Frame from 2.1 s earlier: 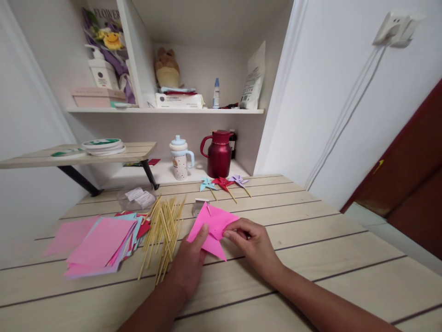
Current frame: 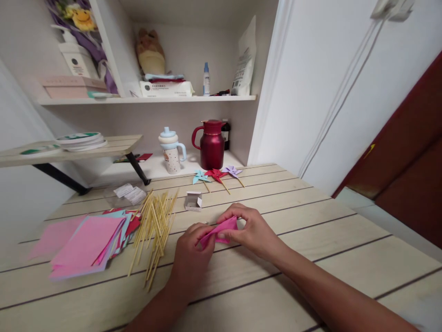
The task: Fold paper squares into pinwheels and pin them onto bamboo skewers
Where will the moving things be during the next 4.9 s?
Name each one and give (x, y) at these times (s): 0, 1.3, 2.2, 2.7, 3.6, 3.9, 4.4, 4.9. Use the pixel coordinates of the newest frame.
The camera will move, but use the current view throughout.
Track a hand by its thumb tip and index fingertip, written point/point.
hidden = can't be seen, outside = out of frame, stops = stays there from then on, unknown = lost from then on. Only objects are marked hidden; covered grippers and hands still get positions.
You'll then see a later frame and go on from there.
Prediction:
bright pink paper pinwheel: (219, 230) (215, 220) (218, 218) (216, 219) (215, 219) (212, 221) (194, 219) (199, 220)
left hand: (215, 235)/(220, 235) (223, 229)/(225, 223) (216, 228)/(223, 225) (215, 225)/(217, 228) (215, 223)/(216, 215) (216, 227)/(218, 226) (193, 218)/(199, 225) (198, 221)/(205, 230)
right hand: (219, 232)/(220, 227) (218, 215)/(219, 213) (222, 213)/(221, 210) (222, 212)/(219, 214) (216, 221)/(213, 219) (213, 225)/(210, 222) (219, 229)/(219, 199) (214, 235)/(208, 231)

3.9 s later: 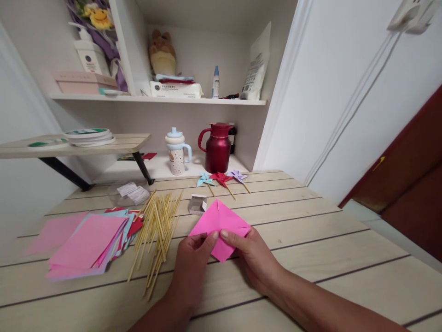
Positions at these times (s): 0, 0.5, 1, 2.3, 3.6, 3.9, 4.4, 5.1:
bright pink paper pinwheel: (220, 228) (201, 224) (206, 225) (211, 226) (223, 231) (231, 238) (232, 220) (218, 218)
left hand: (224, 234)/(225, 233) (200, 222)/(205, 231) (206, 227)/(212, 236) (215, 233)/(219, 238) (218, 240)/(218, 240) (221, 244)/(222, 247) (201, 225)/(187, 210) (210, 229)/(211, 223)
right hand: (222, 232)/(217, 229) (227, 236)/(228, 204) (221, 243)/(215, 238) (223, 236)/(234, 249) (228, 241)/(230, 233) (226, 242)/(230, 242) (229, 220)/(228, 222) (218, 218)/(217, 215)

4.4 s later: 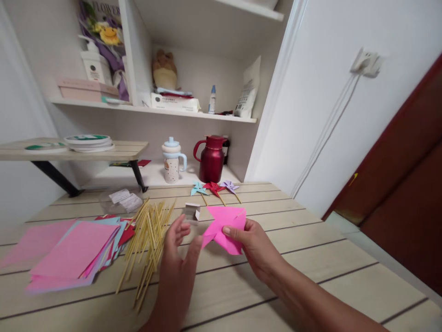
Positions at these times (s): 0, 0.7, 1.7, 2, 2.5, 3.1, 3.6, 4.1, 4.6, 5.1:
bright pink paper pinwheel: (225, 228) (212, 226) (207, 232) (203, 233) (182, 219) (198, 226) (203, 230) (210, 230) (207, 234) (221, 245)
left hand: (197, 232)/(183, 218) (204, 236)/(205, 231) (208, 238)/(210, 238) (204, 238)/(204, 240) (179, 223)/(182, 235) (200, 231)/(198, 245) (205, 236)/(206, 243) (207, 240)/(208, 244) (206, 240)/(206, 247) (213, 249)/(217, 253)
right hand: (223, 227)/(222, 229) (213, 226)/(211, 222) (207, 234)/(205, 228) (210, 227)/(206, 229) (224, 236)/(221, 213) (213, 246)/(208, 242) (214, 239)/(218, 243) (216, 240)/(221, 247) (216, 239)/(217, 231) (222, 247)/(217, 227)

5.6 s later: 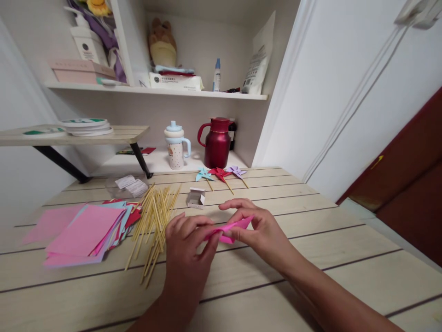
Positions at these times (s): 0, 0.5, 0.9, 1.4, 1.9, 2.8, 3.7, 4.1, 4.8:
bright pink paper pinwheel: (227, 230) (236, 208) (222, 222) (223, 220) (198, 212) (205, 219) (208, 220) (208, 220) (215, 223)
left hand: (216, 231)/(221, 233) (224, 230)/(217, 221) (229, 228)/(220, 215) (222, 226)/(219, 222) (199, 213)/(202, 219) (202, 219)/(208, 227) (208, 221)/(212, 225) (208, 222)/(212, 230) (216, 227)/(220, 229)
right hand: (225, 231)/(228, 232) (239, 208)/(236, 213) (225, 224)/(224, 227) (225, 225)/(228, 225) (236, 212)/(231, 196) (225, 236)/(217, 235) (225, 235)/(217, 223) (223, 236)/(221, 240) (225, 229)/(233, 243)

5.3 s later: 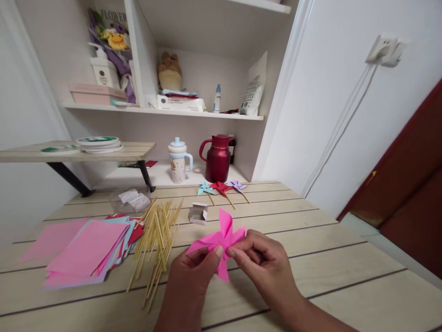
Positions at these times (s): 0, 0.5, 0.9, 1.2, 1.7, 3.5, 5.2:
bright pink paper pinwheel: (222, 243) (222, 244) (225, 247) (226, 246) (228, 239) (183, 213) hidden
left hand: (230, 247)/(228, 249) (220, 247)/(219, 247) (223, 251)/(226, 253) (225, 252)/(226, 255) (216, 233)/(215, 230) (183, 219)/(181, 218) unknown
right hand: (228, 248)/(235, 261) (235, 241)/(229, 215) (227, 254)/(227, 246) (227, 253)/(227, 249) (231, 244)/(230, 243) (232, 229)/(231, 235) (230, 266)/(237, 256)

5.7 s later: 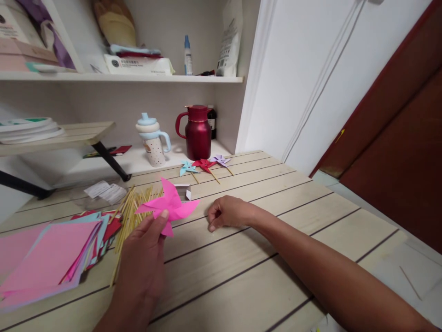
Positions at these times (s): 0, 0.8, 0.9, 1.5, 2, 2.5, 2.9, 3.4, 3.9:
bright pink paper pinwheel: (168, 207) (171, 207) (171, 208) (170, 209) (174, 209) (174, 211) (172, 211) (177, 212) (182, 213)
left hand: (172, 211)/(167, 213) (173, 212)/(169, 214) (173, 213)/(169, 215) (175, 213)/(170, 217) (177, 215)/(172, 221) (177, 215)/(173, 222) (174, 214)/(170, 221) (183, 215)/(177, 221) (186, 217)/(180, 221)
right hand: (210, 232)/(216, 228) (208, 224)/(212, 223) (208, 222)/(211, 223) (213, 208)/(211, 216) (218, 216)/(215, 218) (217, 205)/(213, 209) (220, 214)/(215, 215) (219, 224)/(216, 227) (223, 249)/(220, 247)

